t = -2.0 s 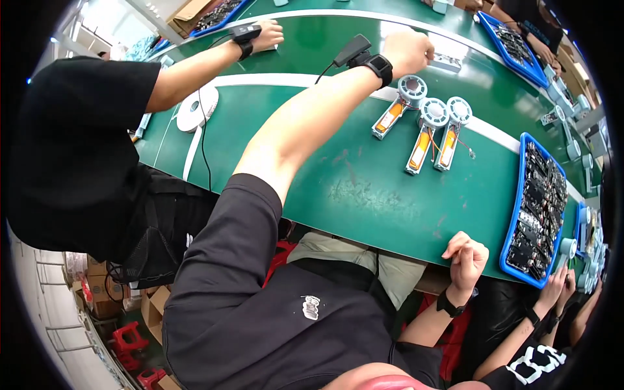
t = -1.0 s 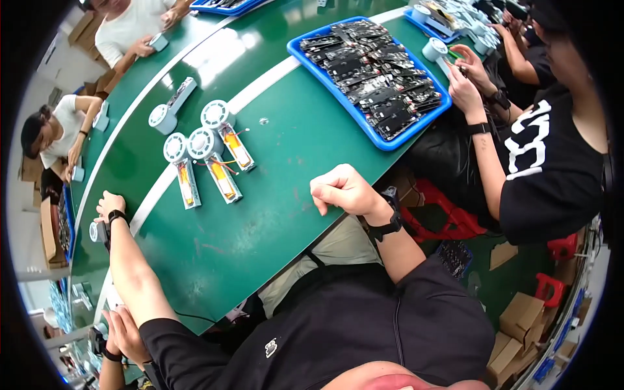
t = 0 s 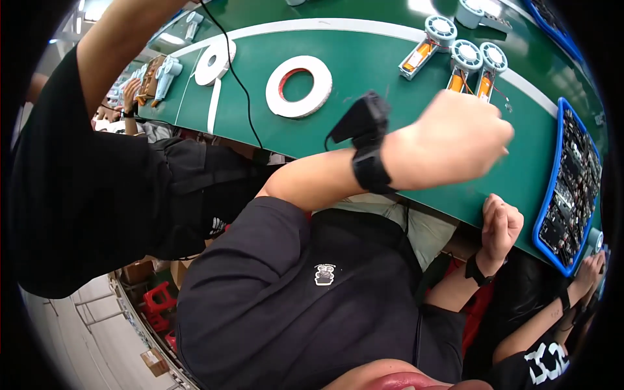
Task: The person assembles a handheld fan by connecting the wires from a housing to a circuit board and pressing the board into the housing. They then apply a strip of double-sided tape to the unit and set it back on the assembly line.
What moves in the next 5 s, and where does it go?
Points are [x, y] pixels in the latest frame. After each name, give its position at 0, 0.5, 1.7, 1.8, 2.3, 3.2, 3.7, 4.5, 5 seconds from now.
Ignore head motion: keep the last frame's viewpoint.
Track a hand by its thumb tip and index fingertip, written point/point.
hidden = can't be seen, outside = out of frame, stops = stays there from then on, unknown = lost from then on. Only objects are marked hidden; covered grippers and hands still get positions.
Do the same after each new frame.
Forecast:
white tape roll with red core: [298, 87] [300, 83] [378, 34] [398, 49] [422, 47] outside [384, 19] [378, 5] [371, 9]
left hand: [489, 150]/[480, 140] [326, 102]/[318, 74] [411, 87]/[412, 45] [405, 100]/[417, 67] [395, 55]/[402, 20] [414, 35]/[413, 22] [377, 14]/[376, 2] [410, 52]/[404, 34] [414, 59]/[407, 35]
right hand: [499, 204]/[486, 227] [496, 195]/[488, 223] [414, 99]/[420, 54] [418, 98]/[439, 52] [476, 79]/[491, 52] [459, 47]/[452, 35] [435, 46]/[437, 15] [446, 44]/[446, 22] [443, 53]/[444, 44]

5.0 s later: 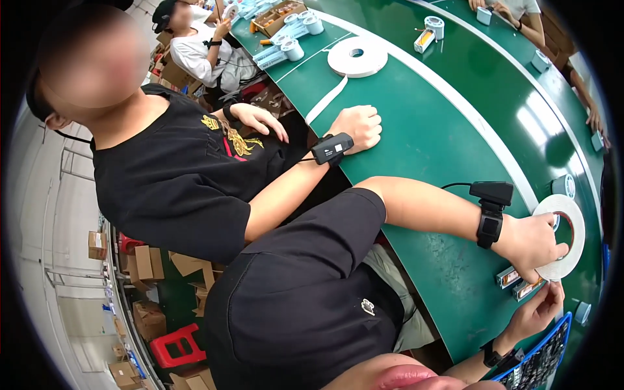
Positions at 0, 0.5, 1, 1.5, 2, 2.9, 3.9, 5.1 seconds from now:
white tape roll with red core: [558, 237] [557, 228] [566, 244] [564, 253] [469, 9] stops
left hand: [529, 279]/[545, 254] [538, 276]/[549, 243] [536, 284]/[549, 256] [531, 285]/[545, 261] [549, 249]/[562, 233] [497, 112]/[485, 98] [500, 100]/[489, 88] [499, 153]/[489, 147]

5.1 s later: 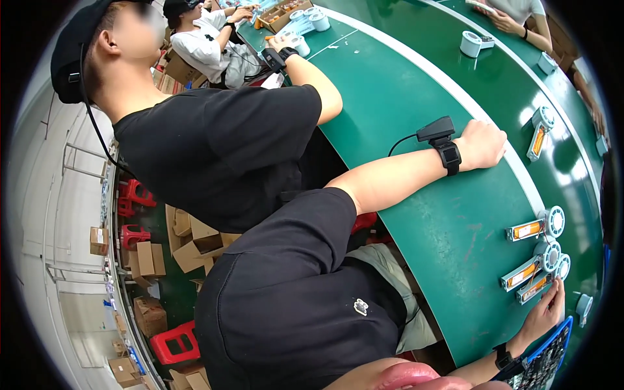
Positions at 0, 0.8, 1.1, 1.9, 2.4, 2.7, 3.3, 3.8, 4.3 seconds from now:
left hand: [502, 151]/[492, 145] [503, 152]/[494, 146] [501, 150]/[492, 143] [500, 149]/[491, 143] [502, 151]/[494, 145] [502, 149]/[492, 144] [500, 153]/[493, 150] [496, 146]/[487, 140] [495, 141]/[483, 135]
right hand: [556, 284]/[560, 276] [554, 285]/[554, 280] [550, 283]/[552, 277] [560, 291]/[563, 286] [562, 289]/[564, 283] [561, 289]/[563, 283] [559, 294]/[560, 291] [552, 293]/[551, 298] [556, 290]/[558, 288]

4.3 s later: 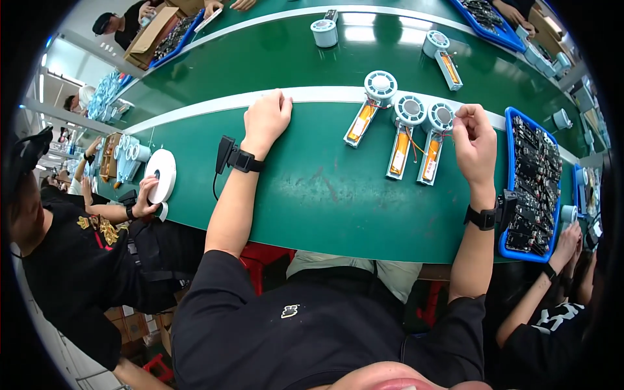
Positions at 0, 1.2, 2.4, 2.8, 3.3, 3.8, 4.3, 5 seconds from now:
light blue fan housing with orange battery: [370, 107] [370, 107] [370, 107] [370, 107] [370, 107] [391, 91] [386, 91] [370, 135]
light blue fan housing with orange battery: [443, 58] [443, 58] [202, 120] [192, 123] stops
left hand: [289, 96]/[279, 102] [305, 92]/[295, 90] [208, 120]/[193, 122] [241, 100]/[223, 98] [371, 124]/[356, 110] [388, 131]/[390, 114] [378, 128]/[379, 105] [356, 173]/[353, 138]
right hand: [457, 116]/[457, 113] [468, 62]/[470, 76] [470, 131]/[467, 127] [451, 130]/[464, 118] [453, 113]/[458, 118] [462, 116]/[464, 124] [457, 115]/[463, 124] [526, 177]/[527, 171]

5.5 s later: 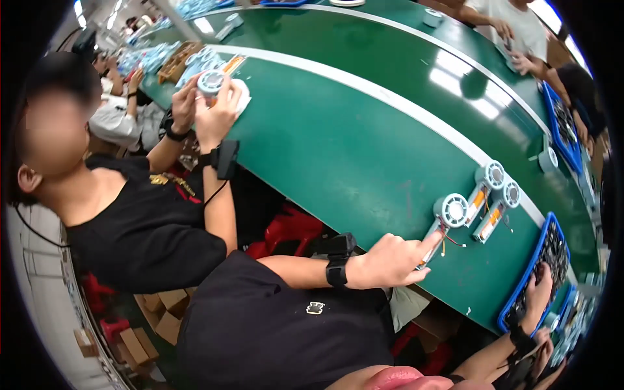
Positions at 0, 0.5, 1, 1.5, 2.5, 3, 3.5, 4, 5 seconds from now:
small black circuit board: hidden hidden hidden [458, 235] [448, 227] [439, 209] [419, 215] [434, 207] [433, 228]
left hand: [424, 267]/[435, 224] [397, 222]/[399, 205] [412, 229]/[414, 225] [456, 252]/[457, 250] [452, 241]/[452, 227] [446, 222]/[445, 209] [427, 228]/[426, 217] [440, 215]/[452, 196] [436, 235]/[441, 227]
right hand: [536, 276]/[541, 265] [539, 274]/[543, 260] [546, 281]/[550, 275] [446, 272]/[447, 266] [433, 263]/[439, 264] [447, 225]/[449, 224] [451, 230]/[455, 220] [442, 234]/[446, 224] [445, 236]/[445, 230]

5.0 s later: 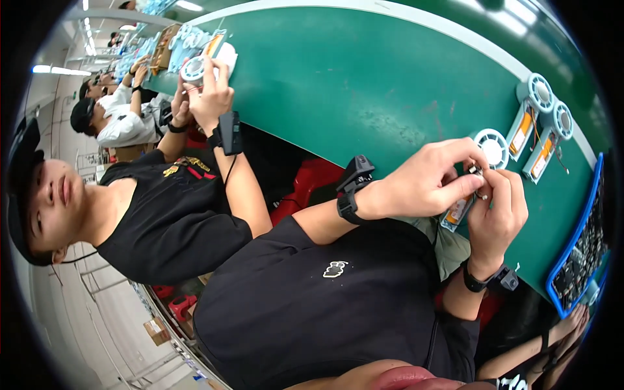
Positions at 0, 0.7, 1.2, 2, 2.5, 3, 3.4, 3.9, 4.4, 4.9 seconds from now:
small black circuit board: [474, 171] [480, 181] [485, 186] [467, 192] [482, 197] [476, 191] [472, 178] [469, 187] [467, 181] [473, 191]
left hand: [477, 180]/[484, 169] [486, 200]/[487, 192] [484, 201]/[494, 182] [399, 64]/[386, 55] [468, 218]/[473, 197] [471, 203]/[496, 184] [470, 194]/[490, 169] [465, 196]/[483, 179] [470, 197]/[486, 177] [470, 206]/[482, 188]
right hand: [489, 179]/[489, 173] [494, 188]/[503, 195] [502, 185]/[504, 193] [504, 194]/[507, 186] [501, 187]/[501, 178] [488, 185]/[489, 175] [484, 186]/[490, 178] [482, 192]/[487, 183] [485, 193]/[487, 184] [491, 198]/[491, 185]

